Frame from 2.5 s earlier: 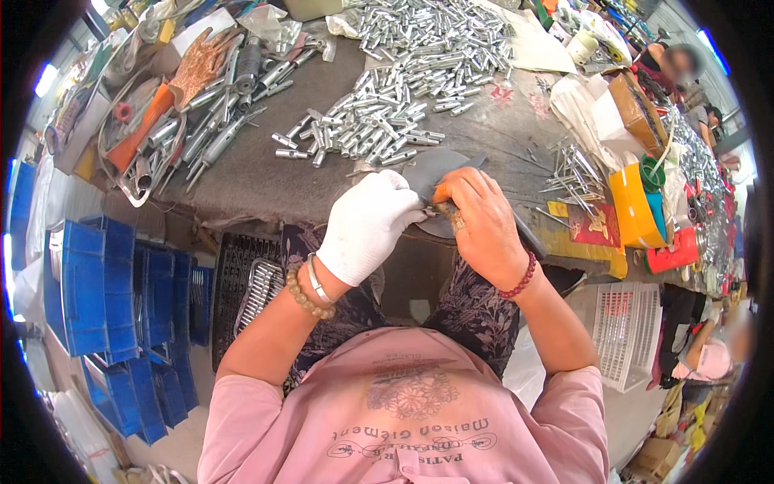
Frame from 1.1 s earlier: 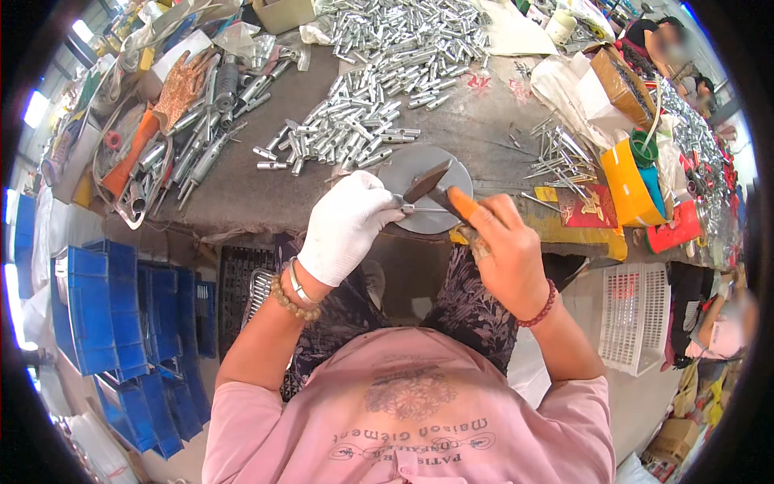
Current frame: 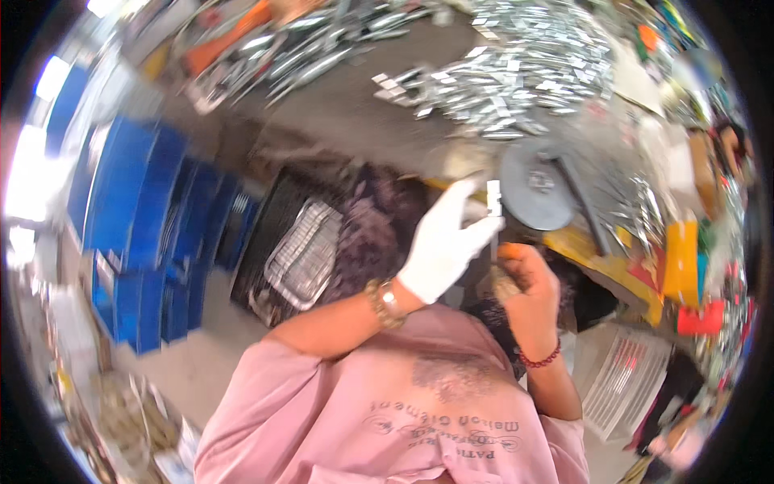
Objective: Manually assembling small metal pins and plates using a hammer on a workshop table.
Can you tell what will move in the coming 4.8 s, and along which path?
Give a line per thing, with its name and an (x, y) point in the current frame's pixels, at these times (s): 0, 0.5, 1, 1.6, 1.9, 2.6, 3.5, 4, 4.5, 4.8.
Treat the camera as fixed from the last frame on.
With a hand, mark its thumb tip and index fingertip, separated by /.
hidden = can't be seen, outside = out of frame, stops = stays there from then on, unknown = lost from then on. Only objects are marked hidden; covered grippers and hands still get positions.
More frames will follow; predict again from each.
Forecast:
silver cylinder with hinged rod: (493, 208) (283, 247) (278, 258) hidden hidden hidden hidden hidden hidden hidden
silver metal cylinder: hidden hidden hidden hidden hidden (494, 135) (512, 194) stops
left hand: (494, 223)/(478, 179) (288, 253)/(276, 242) (280, 261)/(269, 257) (407, 141)/(408, 124) (481, 131)/(488, 107) (485, 137)/(484, 130) (503, 198)/(506, 185) (500, 201)/(503, 188) stops
right hand: (489, 275)/(496, 254) (486, 278)/(478, 248) (488, 277)/(478, 252) (476, 285)/(471, 261) (495, 288)/(493, 264) (570, 270)/(580, 247) (556, 226)/(551, 215) (548, 222)/(544, 212) (542, 214)/(534, 204) (618, 198)/(618, 187)

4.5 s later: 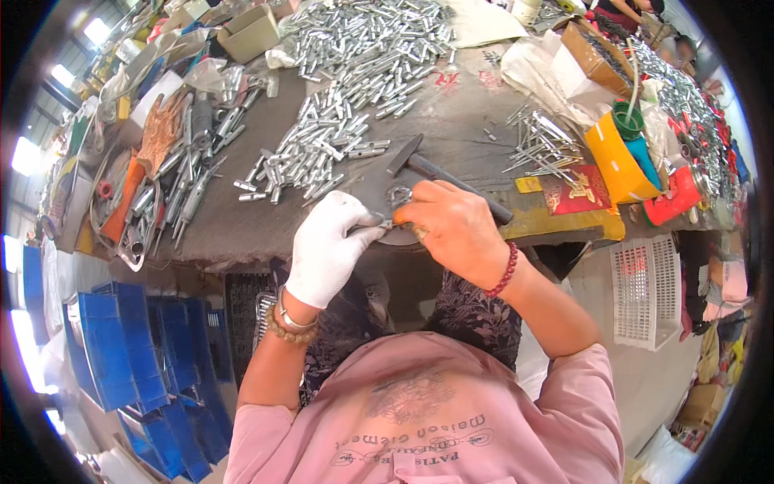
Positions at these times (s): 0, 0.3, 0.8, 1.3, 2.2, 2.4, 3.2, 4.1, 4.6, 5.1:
dark-handled hammer: (440, 177) (440, 177) (440, 177) (440, 177) (440, 177) (440, 177) (444, 175) (424, 205) (429, 209) (432, 198)
thin flat-headed metal rod: (397, 225) (420, 220) (421, 219) (422, 219) (405, 220) (405, 220) (423, 219) (412, 215) (416, 220) (415, 223)
right hand: (418, 221)/(404, 219) (503, 150)/(497, 139) (492, 143)/(496, 134) (446, 179)/(447, 161) (418, 234)/(409, 216) (419, 233)/(410, 215) (476, 203)/(456, 167) (477, 244)/(441, 210) (474, 244)/(442, 208) (458, 229)/(439, 208)

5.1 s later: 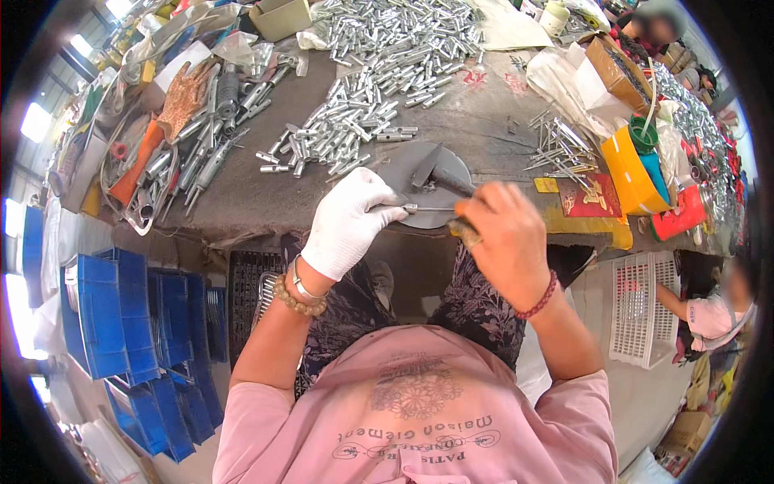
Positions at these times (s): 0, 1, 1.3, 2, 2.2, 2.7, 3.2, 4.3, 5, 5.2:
silver metal cylinder: (404, 207) (393, 215) (356, 221) (265, 351) (264, 338) hidden hidden hidden hidden hidden
thin flat-headed metal rod: (435, 209) (411, 253) (378, 272) (289, 356) (287, 345) hidden hidden hidden hidden hidden
silver metal cylinder: hidden hidden hidden hidden hidden hidden hidden (276, 170) (396, 206) (402, 203)
thin flat-headed metal rod: hidden hidden hidden hidden hidden hidden hidden hidden (567, 134) (508, 177)
left hand: (396, 217)/(396, 205) (388, 236)/(370, 204) (365, 242)/(342, 209) (268, 352)/(257, 351) (268, 339)/(260, 337) (283, 286)/(271, 283) (285, 277)/(272, 275) (275, 182)/(269, 173) (387, 206)/(392, 195) (390, 214)/(393, 200)
right hand: (478, 218)/(463, 195) (425, 288)/(410, 264) (413, 290)/(399, 254) (419, 287)/(400, 264) (422, 291)/(399, 268) (424, 291)/(407, 269) (421, 294)/(402, 272) (428, 306)/(410, 281) (550, 171)/(553, 162) (517, 191)/(521, 178)

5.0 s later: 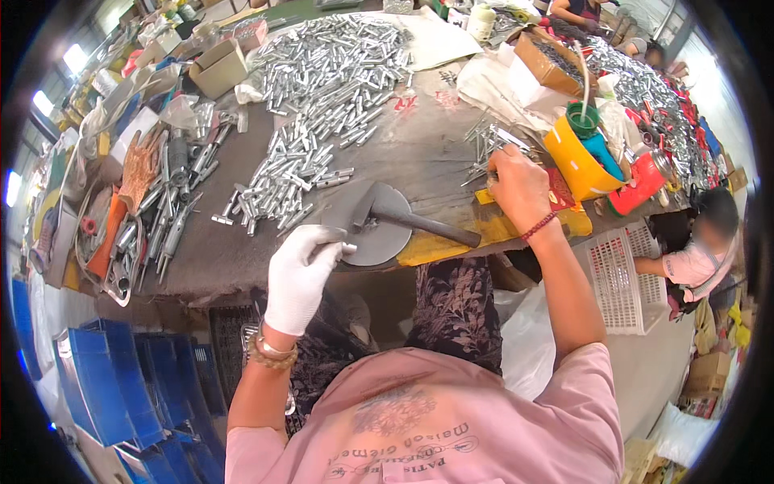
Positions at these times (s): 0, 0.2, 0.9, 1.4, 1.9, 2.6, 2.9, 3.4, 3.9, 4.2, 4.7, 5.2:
thin flat-headed metal rod: (504, 138) (447, 197) (371, 240) (370, 243) (388, 239) (377, 241) (372, 241) (377, 240) (382, 240) (390, 236) stops
left hand: (336, 249)/(339, 238) (341, 255)/(341, 242) stops
right hand: (494, 178)/(495, 169) (459, 208)/(460, 196) (398, 241)/(387, 237) (390, 241)/(374, 238) (466, 151)/(456, 142) (382, 220)/(354, 205) (381, 236)/(353, 202) (366, 241)/(341, 223) (396, 227)/(370, 198) (433, 232)/(411, 203) (440, 240)/(413, 213) (436, 233)/(400, 202)

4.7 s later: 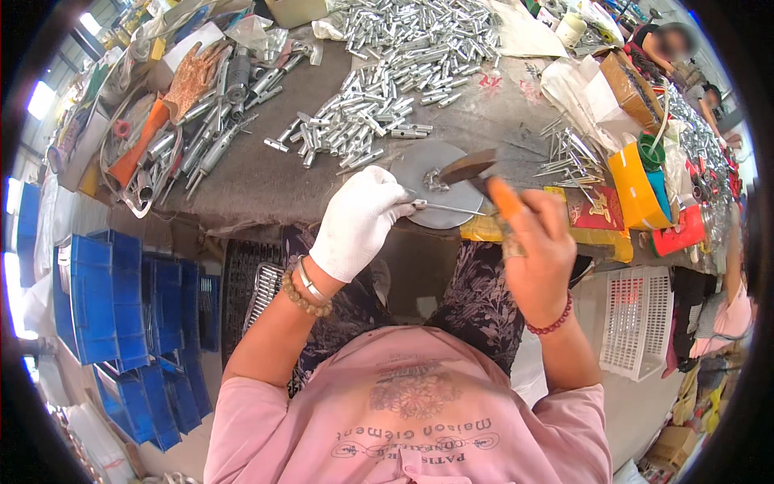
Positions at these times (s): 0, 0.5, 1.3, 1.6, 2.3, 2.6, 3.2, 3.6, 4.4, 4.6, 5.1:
dark-handled hammer: (486, 186) (476, 183) stops
silver metal cylinder: (415, 202) (413, 205) (416, 208) (415, 206) (290, 242) (267, 286) (275, 271) hidden hidden hidden hidden
thin flat-headed metal rod: (455, 209) (453, 209) (440, 215) (433, 239) (320, 274) (289, 300) hidden hidden hidden hidden hidden
silver metal cylinder: hidden hidden hidden hidden hidden hidden hidden hidden hidden (361, 155) (414, 199)
left hand: (403, 213)/(407, 198) (404, 214)/(404, 201) (403, 215)/(407, 202) (404, 225)/(402, 193) (300, 257)/(274, 235) (271, 288)/(258, 284) (283, 272)/(268, 271) (256, 270)/(247, 272) (379, 166)/(372, 152) (366, 164)/(363, 153) (410, 211)/(409, 199)
right hand: (509, 222)/(495, 187) (504, 214)/(483, 172) (473, 238)/(463, 218) (444, 270)/(445, 251) (462, 232)/(450, 203) (462, 226)/(450, 201) (467, 226)/(458, 204) (463, 225)/(454, 201) (450, 273)/(440, 251) (505, 247)/(505, 227) (562, 189)/(559, 181)

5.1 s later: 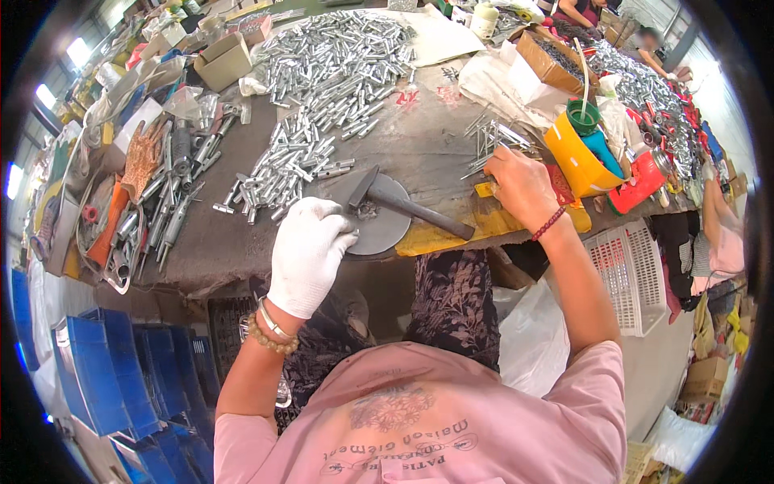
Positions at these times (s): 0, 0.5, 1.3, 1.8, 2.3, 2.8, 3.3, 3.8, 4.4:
thin flat-headed metal rod: (498, 148) (377, 231) (367, 233) (381, 231) (387, 230) (388, 228) (388, 228) (369, 233) (368, 234)
right hand: (499, 180)/(494, 175) (405, 233)/(390, 225) (391, 233)/(376, 228) (407, 204)/(393, 199) (460, 145)/(451, 141) (455, 141)/(451, 132) (413, 171)/(408, 162) (385, 227)/(369, 220) (375, 232)/(362, 228)

